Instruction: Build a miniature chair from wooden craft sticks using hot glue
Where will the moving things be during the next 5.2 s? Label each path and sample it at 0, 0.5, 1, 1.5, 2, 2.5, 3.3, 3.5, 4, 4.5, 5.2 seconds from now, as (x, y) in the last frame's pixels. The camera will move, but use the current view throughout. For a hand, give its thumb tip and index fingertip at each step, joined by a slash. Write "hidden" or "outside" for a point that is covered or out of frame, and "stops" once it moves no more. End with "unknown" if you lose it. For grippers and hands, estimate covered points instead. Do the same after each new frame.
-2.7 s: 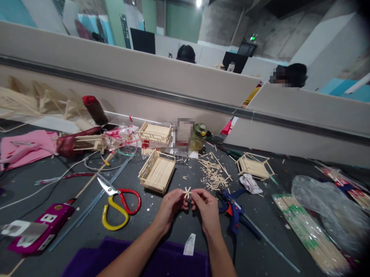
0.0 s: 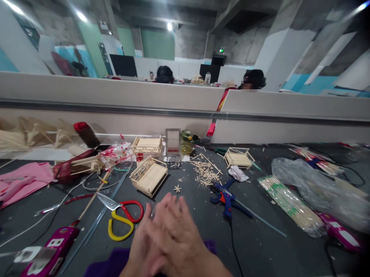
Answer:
tiny wooden stick piece: (180, 180) (180, 180) (180, 180) (180, 180) (180, 180) (180, 180) (180, 180) (180, 180) hidden hidden (192, 197)
left hand: (156, 210)/(171, 192) outside/(192, 227) (167, 205)/(170, 197) (158, 200)/(158, 185) (171, 196)/(165, 187) (165, 181)/(163, 174) (190, 205)/(186, 181) (164, 184)/(156, 170) (159, 180)/(157, 173) (163, 180)/(164, 174) (188, 196)/(192, 193)

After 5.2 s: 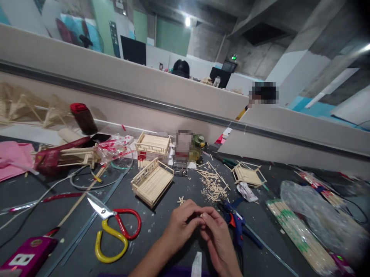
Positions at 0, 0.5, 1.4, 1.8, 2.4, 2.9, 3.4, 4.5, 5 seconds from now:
tiny wooden stick piece: (201, 216) (196, 210) (188, 200) (188, 201) (190, 203) (191, 203) hidden (182, 197) (191, 206)
left hand: (203, 219)/(207, 215) (204, 223)/(207, 226) (191, 197)/(189, 198) (191, 197)/(189, 200) (192, 200)/(192, 199) (195, 203)/(188, 203) (198, 206)/(193, 206) (187, 195)/(186, 192) (197, 205)/(197, 202)
right hand: (203, 213)/(201, 213) (205, 219)/(203, 221) (216, 228)/(213, 219) (215, 228)/(213, 219) (205, 220)/(201, 216) (194, 204)/(189, 201) (194, 203)/(192, 206) (193, 207)/(191, 204) (196, 209)/(193, 206)

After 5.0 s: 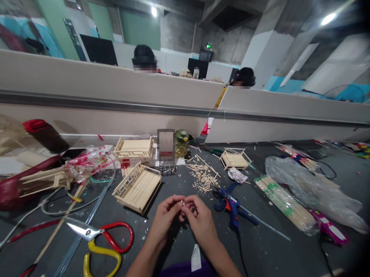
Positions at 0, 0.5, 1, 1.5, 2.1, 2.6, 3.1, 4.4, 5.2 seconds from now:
tiny wooden stick piece: (183, 203) (184, 204) (175, 199) (167, 194) hidden hidden hidden hidden hidden
left hand: (185, 202)/(186, 199) (188, 205)/(187, 200) (185, 204)/(184, 200) (170, 195)/(168, 191) (180, 201)/(181, 198) (183, 204)/(183, 197) (182, 200)/(184, 201) (184, 199)/(185, 201) (185, 204)/(185, 201)
right hand: (185, 206)/(183, 204) (187, 205)/(183, 203) (185, 205)/(185, 194) (183, 201)/(179, 197) (182, 196)/(175, 187) (203, 205)/(200, 209) (214, 171)/(212, 174) (204, 156)/(207, 158) (206, 160)/(205, 162)

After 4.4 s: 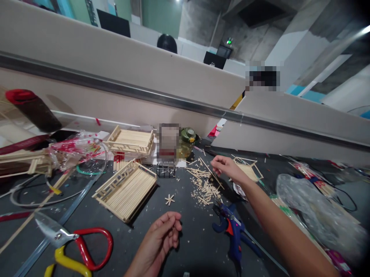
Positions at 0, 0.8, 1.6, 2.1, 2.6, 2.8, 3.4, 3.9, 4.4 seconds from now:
right hand: (211, 163)/(214, 167) (212, 168)/(210, 169) (205, 178)/(206, 180) (205, 166)/(208, 170) (206, 165)/(207, 168) (212, 154)/(212, 161) (199, 153)/(201, 157) (195, 157)/(197, 158) (212, 177)/(215, 178)

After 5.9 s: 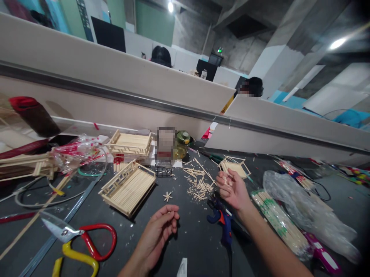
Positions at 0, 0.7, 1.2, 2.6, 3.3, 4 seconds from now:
handful of small wooden bits: (228, 181) (181, 206) (184, 215) hidden (182, 210) (169, 210)
left hand: (177, 212)/(177, 209) (181, 221)/(182, 218) (172, 210)/(171, 216) (164, 202)/(162, 210) (143, 198)/(144, 208) (140, 200)/(143, 208)
right hand: (225, 171)/(221, 176) (196, 187)/(179, 183) (182, 202)/(181, 206) (200, 169)/(200, 171) (178, 198)/(179, 198) (168, 194)/(164, 200)

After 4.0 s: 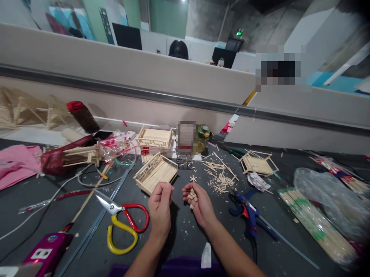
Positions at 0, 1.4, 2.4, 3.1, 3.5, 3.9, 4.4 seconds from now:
handful of small wooden bits: (192, 198) (181, 208) (183, 207) (186, 205) stops
left hand: (169, 185)/(171, 193) (170, 186)/(174, 192) (172, 184)/(174, 190) (173, 185)/(176, 190) (173, 184)/(176, 190) (181, 185)/(183, 189) (178, 210)/(180, 214)
right hand: (191, 183)/(187, 189) (185, 209)/(183, 208) (187, 206)/(186, 208) (195, 199)/(191, 200) (196, 203)/(191, 201) (192, 198)/(187, 199) (194, 200)/(189, 198)

